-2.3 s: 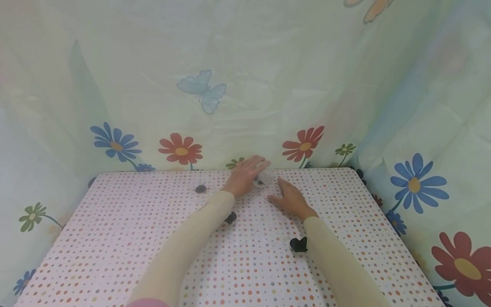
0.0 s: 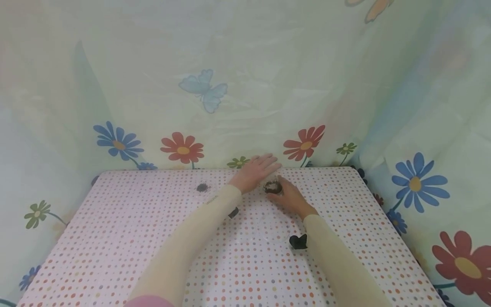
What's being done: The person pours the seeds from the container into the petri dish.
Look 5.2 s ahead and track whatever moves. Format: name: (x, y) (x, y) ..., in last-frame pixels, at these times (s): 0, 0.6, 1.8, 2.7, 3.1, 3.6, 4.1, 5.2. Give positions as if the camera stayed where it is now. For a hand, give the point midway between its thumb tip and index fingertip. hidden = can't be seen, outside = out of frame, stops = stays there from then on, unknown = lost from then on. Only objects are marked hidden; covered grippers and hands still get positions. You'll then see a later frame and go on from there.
clear plastic seed cup: (268, 171) (257, 171) (242, 170) (225, 167) (205, 168) (190, 170) (177, 171) (169, 182)
left hand: (281, 169) (268, 166) (254, 166) (236, 163) (219, 165) (204, 167) (186, 171) (176, 180)

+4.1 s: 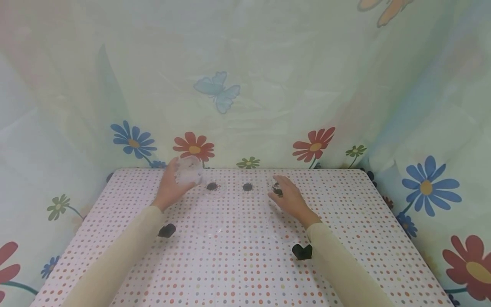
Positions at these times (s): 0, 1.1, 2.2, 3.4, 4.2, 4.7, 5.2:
clear plastic seed cup: (189, 170) (181, 180) stops
clear petri dish lid: (211, 223) (211, 223) (211, 223) (209, 222) (208, 213) (209, 201) (209, 196)
left hand: (197, 169) (187, 178) (208, 189) (222, 222) (219, 211) (220, 199) (221, 196)
right hand: (282, 184) (283, 186) (264, 186) (247, 186) stops

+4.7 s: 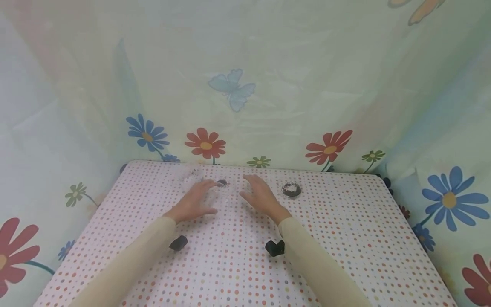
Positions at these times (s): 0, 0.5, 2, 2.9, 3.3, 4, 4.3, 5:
clear petri dish lid: (218, 199) (218, 194) (222, 186) stops
left hand: (228, 198) (230, 194) (238, 186) stops

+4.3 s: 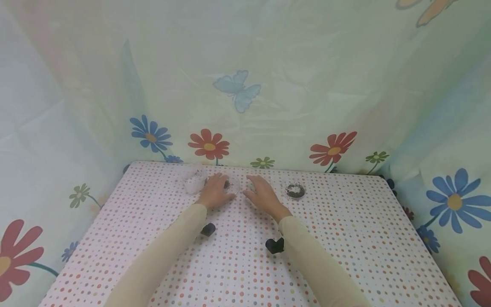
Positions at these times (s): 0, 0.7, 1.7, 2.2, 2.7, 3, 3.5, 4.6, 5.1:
right hand: (257, 183) (262, 184) (269, 188) (272, 192) (272, 196) (272, 199) (272, 203) (273, 209) (271, 213)

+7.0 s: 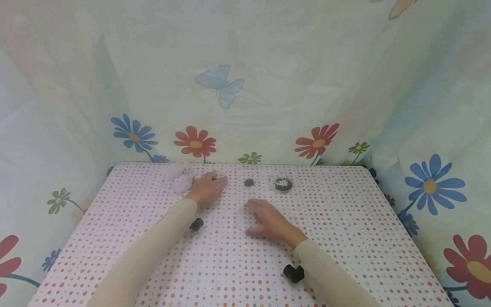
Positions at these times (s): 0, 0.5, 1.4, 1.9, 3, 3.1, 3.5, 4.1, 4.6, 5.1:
clear petri dish lid: (250, 217) (250, 214) (250, 209) (250, 205) (249, 197) (249, 196) (249, 194) (250, 192) (250, 189) (250, 187)
right hand: (256, 218) (256, 216) (256, 209) (256, 205) (255, 195) (255, 195) (255, 193) (256, 191) stops

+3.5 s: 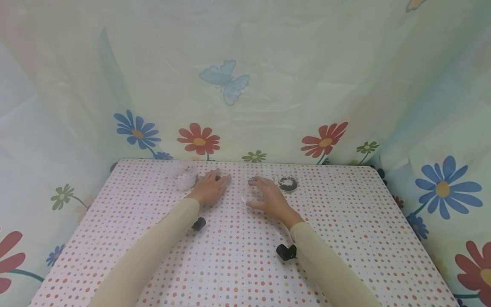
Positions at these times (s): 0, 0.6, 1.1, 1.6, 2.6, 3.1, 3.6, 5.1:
clear petri dish lid: (253, 194) (254, 191) (254, 188) (254, 186) (253, 183) (253, 182) hidden hidden
right hand: (259, 193) (260, 191) (260, 188) (260, 187) (260, 184) (259, 181) unknown

